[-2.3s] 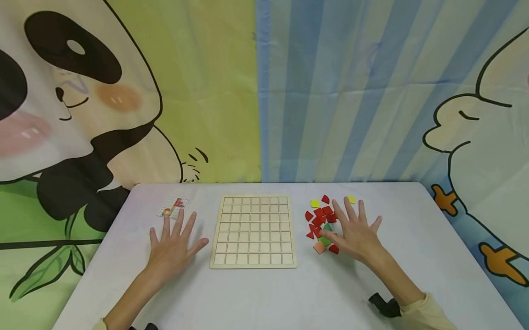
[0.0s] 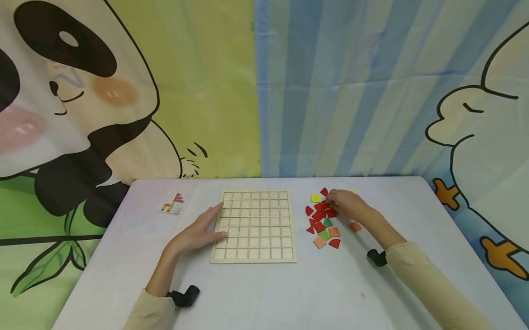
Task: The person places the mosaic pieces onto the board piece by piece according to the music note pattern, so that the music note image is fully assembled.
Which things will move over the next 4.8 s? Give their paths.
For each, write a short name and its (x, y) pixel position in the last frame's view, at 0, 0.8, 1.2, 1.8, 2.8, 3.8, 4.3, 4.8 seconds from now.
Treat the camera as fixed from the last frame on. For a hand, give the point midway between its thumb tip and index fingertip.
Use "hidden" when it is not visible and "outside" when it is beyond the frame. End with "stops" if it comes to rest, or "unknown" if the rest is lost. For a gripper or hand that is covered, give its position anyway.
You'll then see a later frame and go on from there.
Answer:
red square tile: (327, 204) (321, 195) (280, 196) (255, 194) stops
right hand: (327, 209) (319, 201) (278, 200) (253, 197) (249, 199) (304, 254) (329, 238) (337, 227)

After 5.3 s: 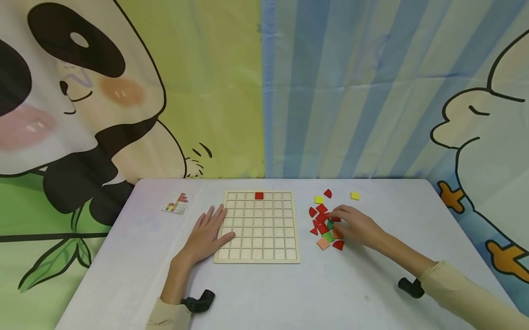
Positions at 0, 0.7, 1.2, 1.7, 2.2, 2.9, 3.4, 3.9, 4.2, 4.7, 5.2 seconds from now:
red triangle tile: (327, 215) (327, 215) (325, 213) (284, 196) (267, 194) stops
right hand: (330, 225) (327, 220) (324, 219) (280, 203) (262, 199) (271, 200) (337, 207) (343, 214) (333, 218) (315, 213) (316, 211)

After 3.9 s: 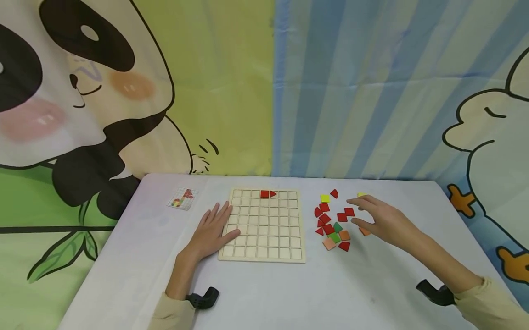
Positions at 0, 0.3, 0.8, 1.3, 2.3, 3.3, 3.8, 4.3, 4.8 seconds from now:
red square tile: (324, 207) (324, 207) (324, 207) (326, 207) (266, 201) stops
right hand: (350, 216) (339, 219) (322, 213) (322, 212) (263, 205) (264, 232) (300, 256) (311, 249) (332, 225)

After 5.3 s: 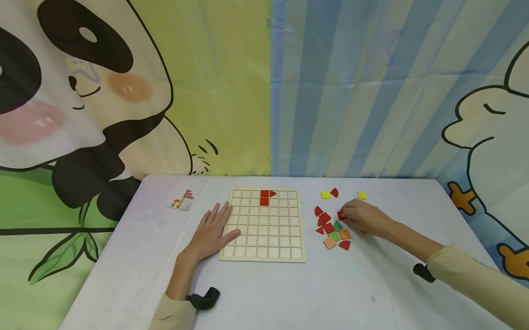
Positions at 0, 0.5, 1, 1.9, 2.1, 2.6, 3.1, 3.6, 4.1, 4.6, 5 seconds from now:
red square tile: (341, 215) (314, 207) (274, 200) stops
red triangle tile: (320, 230) (320, 230) (320, 230) (320, 230) (320, 230) (320, 230) (320, 230) (317, 228) (315, 228) (315, 229) (293, 210)
right hand: (343, 223) (312, 212) (272, 205) (282, 239) (298, 253) (318, 261) (321, 242) (320, 238) (319, 237) (316, 236) (292, 218)

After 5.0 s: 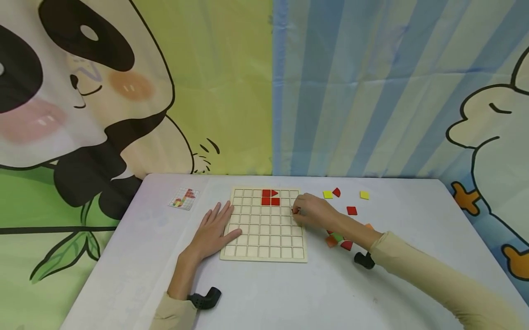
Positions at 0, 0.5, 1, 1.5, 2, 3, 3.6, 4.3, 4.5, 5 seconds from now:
red triangle tile: (295, 210) (284, 199) stops
red square tile: (352, 211) (352, 211) (352, 211) (352, 211) (352, 211) (352, 211) (344, 205) (273, 208) (269, 209) (264, 210)
right hand: (293, 218) (281, 206) (280, 205) (298, 248) (332, 245) (348, 219) (341, 212) (270, 211) (266, 212) (264, 214)

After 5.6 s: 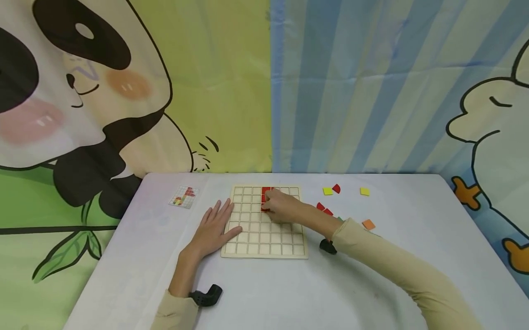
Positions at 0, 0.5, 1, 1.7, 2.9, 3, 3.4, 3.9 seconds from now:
red square tile: (328, 213) (328, 213) (327, 214) (329, 208) (276, 207) (276, 207) (275, 207) hidden
right hand: (263, 215) (297, 256) (327, 222) (325, 215) (272, 212) (272, 212) (270, 214) (269, 215)

